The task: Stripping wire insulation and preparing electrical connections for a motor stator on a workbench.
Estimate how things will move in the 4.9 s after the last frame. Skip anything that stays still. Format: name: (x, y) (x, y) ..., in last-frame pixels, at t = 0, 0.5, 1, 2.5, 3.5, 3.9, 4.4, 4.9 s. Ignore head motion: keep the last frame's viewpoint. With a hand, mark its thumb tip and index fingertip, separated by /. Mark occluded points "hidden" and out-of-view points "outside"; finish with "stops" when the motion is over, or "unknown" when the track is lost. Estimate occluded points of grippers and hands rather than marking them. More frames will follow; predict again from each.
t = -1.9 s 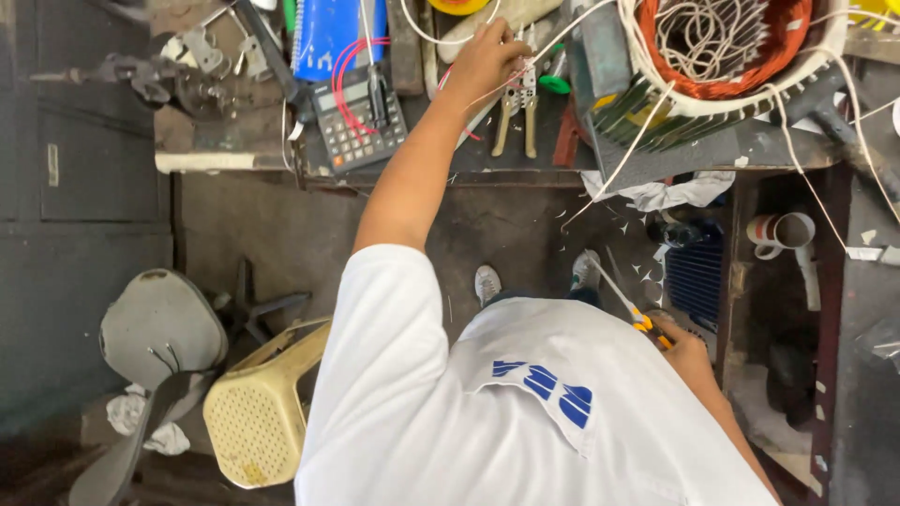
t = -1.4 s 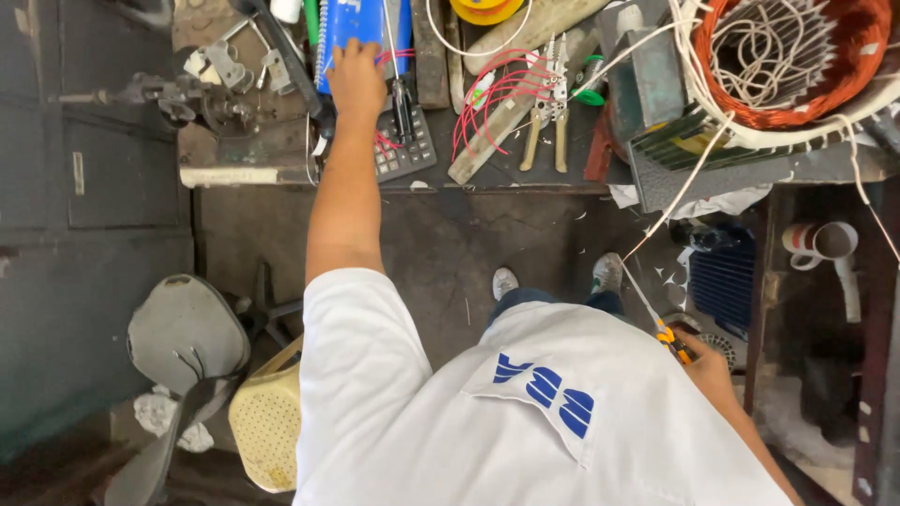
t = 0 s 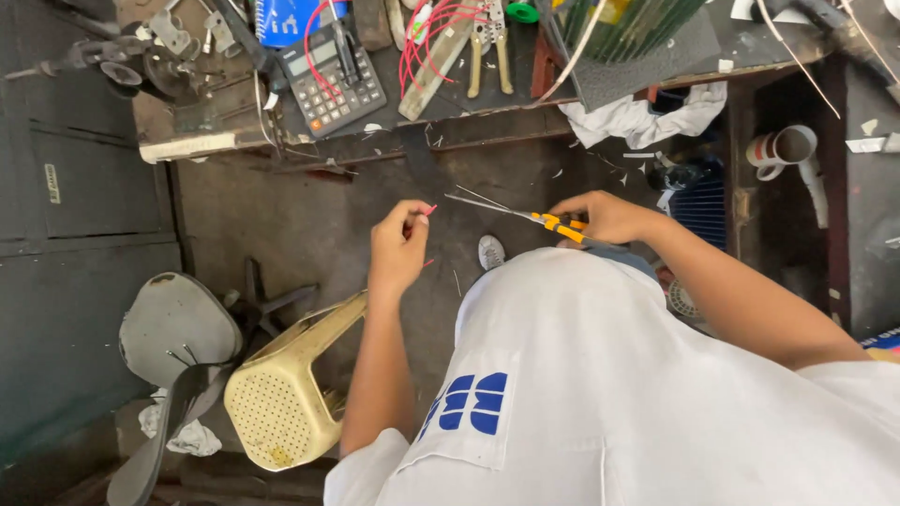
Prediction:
orange-handled scissors: (541, 219) (570, 207) (542, 194) (526, 191) (511, 202) (509, 203) (482, 200) (495, 211)
short red wire: (419, 236) (484, 208) (490, 224) (476, 227) (468, 346) (433, 386) (424, 372) (400, 397)
left hand: (418, 220)/(428, 214) (486, 171)/(491, 169) (495, 176)/(497, 173) (482, 182)/(486, 181) (503, 268)/(490, 281) (482, 273)/(478, 274) (469, 268)/(479, 286) (447, 273)/(465, 276)
right hand: (561, 249)/(547, 220) (582, 252)/(567, 218) (554, 244)/(541, 208) (537, 242)/(523, 205) (474, 184)/(481, 163) (495, 195)/(481, 151) (454, 195)/(448, 173) (481, 210)/(459, 180)

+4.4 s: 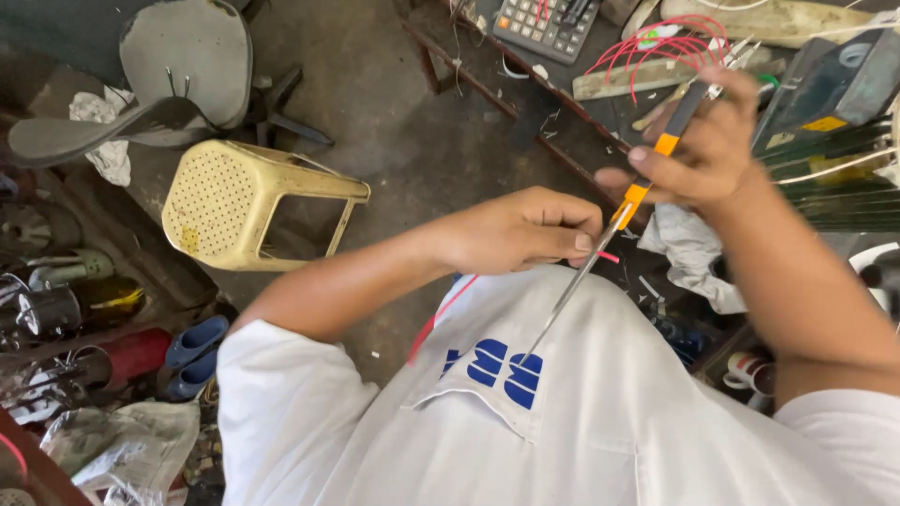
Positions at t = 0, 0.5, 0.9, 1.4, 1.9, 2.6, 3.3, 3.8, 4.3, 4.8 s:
orange-handled scissors: (629, 204) (624, 220) (593, 238) (607, 209) (613, 298) (598, 322) (593, 296) (622, 250) (625, 240) (619, 242)
short red wire: (471, 281) (445, 281) (544, 238) (476, 204) (546, 106) hidden hidden hidden hidden hidden
short red wire: hidden hidden hidden hidden hidden outside outside (523, 108) (561, 205) (553, 212)
left hand: (595, 241)/(583, 260) (589, 226)/(595, 242) (596, 251)/(573, 224) (535, 185)/(483, 202) (625, 91)/(635, 95) outside outside (547, 91)/(545, 94) (580, 184)/(582, 191) (581, 195)/(583, 206)
right hand: (611, 179)/(630, 158) (619, 209)/(620, 172) (563, 261)/(567, 225) (577, 252)/(581, 211) (613, 326)/(620, 305) (589, 336)/(596, 323) (590, 326)/(599, 302) (608, 279)/(618, 256) (619, 288)/(617, 248) (646, 284)/(645, 226)

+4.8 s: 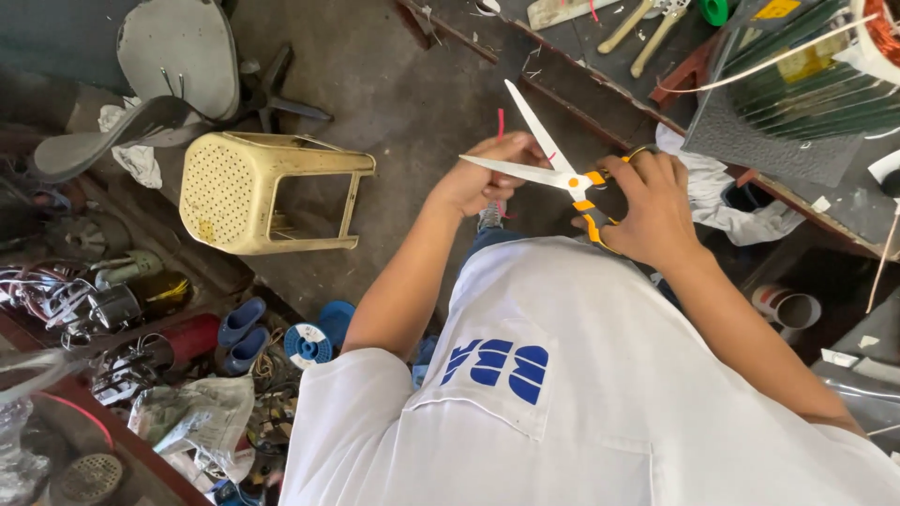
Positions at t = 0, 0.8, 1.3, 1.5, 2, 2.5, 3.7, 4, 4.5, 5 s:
orange-handled scissors: (577, 184) (630, 215) (668, 250) (696, 287) (722, 353) (756, 361) (755, 378) (756, 377) (832, 440) outside
short red wire: (499, 162) (545, 138) (643, 193) (700, 238) (769, 313) (812, 328) (838, 364) (841, 366) (806, 396) (893, 435)
left hand: (524, 139)/(532, 151) (571, 117)/(575, 116) (662, 191)/(668, 195) (720, 240)/(724, 244) (781, 330)/(786, 334) (829, 345)/(834, 350) (861, 380)/(852, 384) (864, 384)/(837, 389) (876, 446)/(844, 427) outside
right hand: (611, 226)/(601, 163) (599, 263)/(621, 210) (627, 298)/(643, 264) (648, 319)/(671, 292) (673, 356)/(701, 344) (709, 357)/(736, 350) (712, 372)/(735, 368) (705, 368)/(742, 369) (842, 447)/(888, 441) outside

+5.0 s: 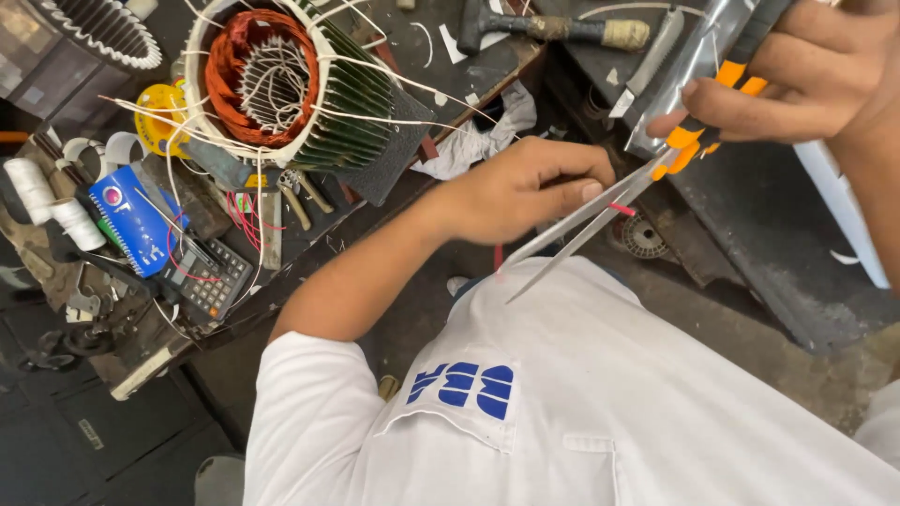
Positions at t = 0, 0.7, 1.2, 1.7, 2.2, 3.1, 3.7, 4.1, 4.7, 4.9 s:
orange-handled scissors: (665, 162) (656, 168) (608, 200) (656, 188) (562, 201) (532, 213) (597, 151) (587, 201) (560, 270) (538, 256)
short red wire: (499, 250) (474, 274) (522, 238) (481, 218) (427, 282) (421, 250) (381, 300) (246, 215) hidden hidden
left hand: (603, 192)/(594, 211) (599, 222)/(568, 242) (588, 220)/(580, 214) (537, 164)/(487, 199) (478, 192)/(499, 193) (484, 219)/(450, 231) (411, 228)/(414, 212) (275, 208)/(284, 196) (186, 206)/(175, 201) (199, 215)/(193, 208)
right hand: (658, 130)/(697, 94) (656, 128)/(677, 94) (585, 214)/(593, 166) (616, 201)/(606, 166) (546, 240)/(549, 187) (520, 253)/(524, 209) (566, 183)/(577, 165) (571, 225)/(583, 224) (542, 290)/(560, 282) (526, 283)/(539, 280)

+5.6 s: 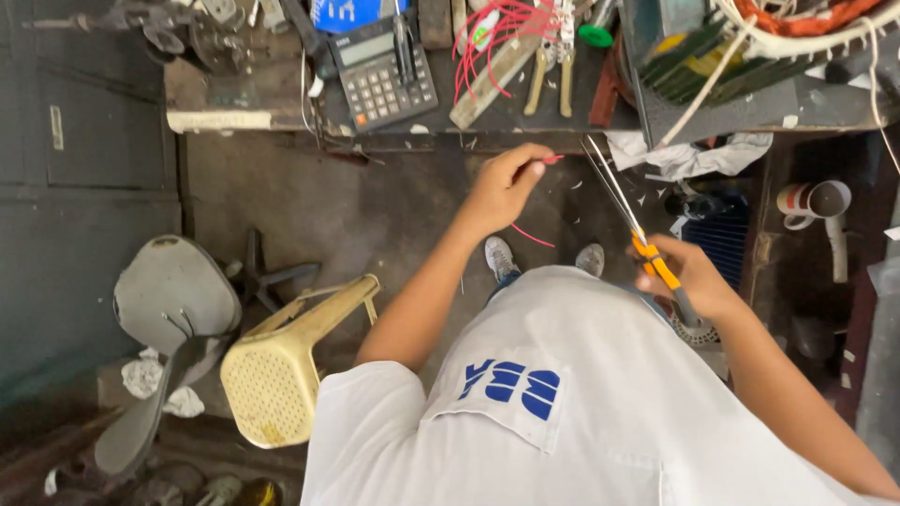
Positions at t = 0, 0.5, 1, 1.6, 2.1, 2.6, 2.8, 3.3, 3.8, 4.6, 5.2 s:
orange-handled scissors: (640, 242) (651, 248) (672, 248) (669, 257) (687, 262) (737, 286) (751, 296) (801, 303) (813, 289) (745, 279) (763, 262)
short red wire: (509, 214) (616, 267) (664, 276) (671, 290) (718, 288) (724, 364) (722, 388) (752, 442) (713, 439) (683, 409) (677, 349)
left hand: (537, 164)/(549, 158) (618, 214)/(623, 212) (650, 222)/(657, 227) (655, 233)/(661, 238) (694, 241)/(694, 251) (739, 293)/(734, 298) (747, 321)/(748, 328) (813, 362)/(792, 352) (817, 361)/(779, 367) (787, 342)/(775, 311) (749, 246)/(672, 258)
right hand: (634, 283)/(632, 261) (646, 301)/(641, 265) (666, 298)/(660, 265) (660, 300)/(658, 268) (672, 312)/(677, 279) (734, 270)/(757, 252) (747, 270)/(774, 250) (835, 309)/(825, 245) (787, 254)/(848, 227) (713, 288)/(734, 247) (710, 297)/(738, 244)

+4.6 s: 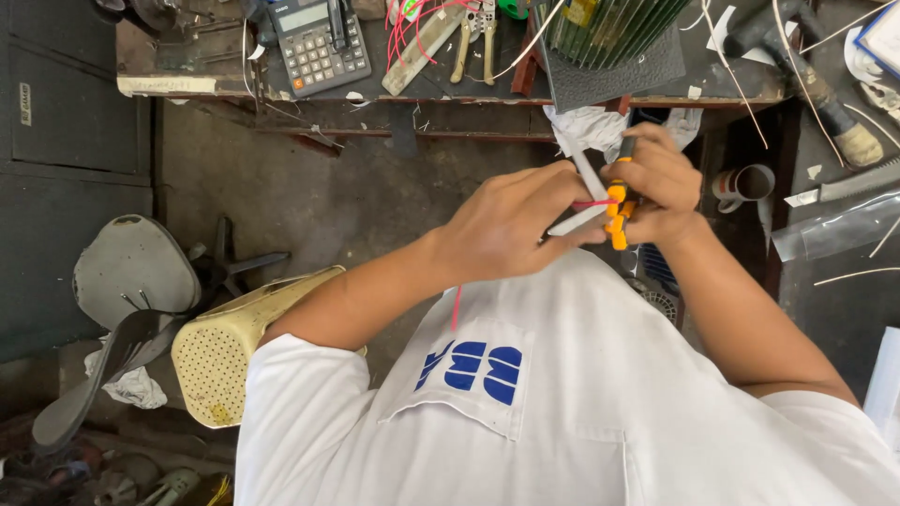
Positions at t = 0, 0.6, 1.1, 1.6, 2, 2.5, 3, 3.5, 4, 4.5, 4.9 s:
orange-handled scissors: (613, 207) (641, 199) (622, 189) (640, 196) (613, 192) (579, 218) (598, 222) (580, 248) (579, 232) (662, 194) (629, 199)
short red wire: (471, 263) (479, 215) (488, 252) (483, 276) (486, 242) (459, 245) (507, 288) (508, 260) (501, 241) (510, 218) (484, 223)
left hand: (602, 229)/(592, 201) (579, 148)/(521, 166) (564, 181)/(572, 188) (577, 235)/(541, 252) (430, 173)/(450, 139) (530, 196)/(534, 185) (544, 232)/(555, 242) (531, 230)/(547, 228) (570, 233)/(528, 210) (573, 169)/(514, 201) (501, 153)/(523, 131)
right hand: (586, 217)/(603, 176) (595, 235)/(622, 185) (601, 204)/(621, 164) (610, 181)/(647, 148) (608, 187)/(614, 164) (552, 234)/(574, 201) (573, 227)/(588, 204) (555, 276)/(565, 240) (559, 269)/(562, 234) (613, 228)/(632, 186) (609, 235)/(636, 185)

